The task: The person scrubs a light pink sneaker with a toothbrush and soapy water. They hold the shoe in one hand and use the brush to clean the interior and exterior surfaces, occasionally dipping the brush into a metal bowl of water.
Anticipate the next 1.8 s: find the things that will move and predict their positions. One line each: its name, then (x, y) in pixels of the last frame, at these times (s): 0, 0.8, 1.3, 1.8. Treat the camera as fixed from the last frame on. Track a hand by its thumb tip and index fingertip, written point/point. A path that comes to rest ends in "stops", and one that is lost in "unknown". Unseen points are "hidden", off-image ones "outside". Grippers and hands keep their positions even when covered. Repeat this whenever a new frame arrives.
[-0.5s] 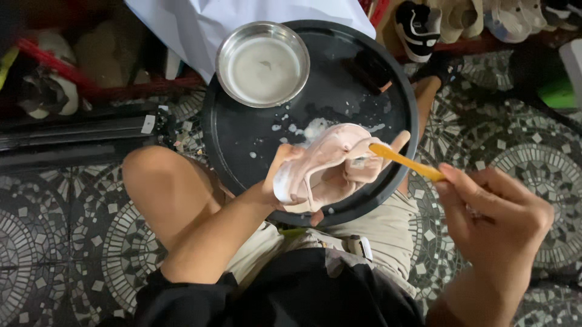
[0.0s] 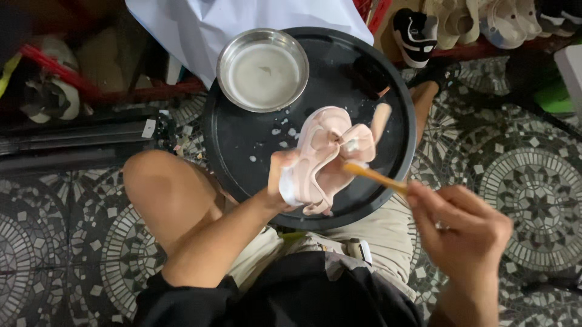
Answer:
light pink sneaker: (326, 160) (310, 146) (247, 93) (255, 103)
orange toothbrush: (382, 179) (416, 146) (304, 79) (308, 65)
left hand: (301, 156)/(341, 151) (274, 146)/(309, 136) (221, 100)/(253, 83) (233, 112)/(256, 91)
right hand: (411, 192)/(414, 184) (439, 160)/(441, 150) (324, 81)/(319, 81) (331, 83)/(329, 76)

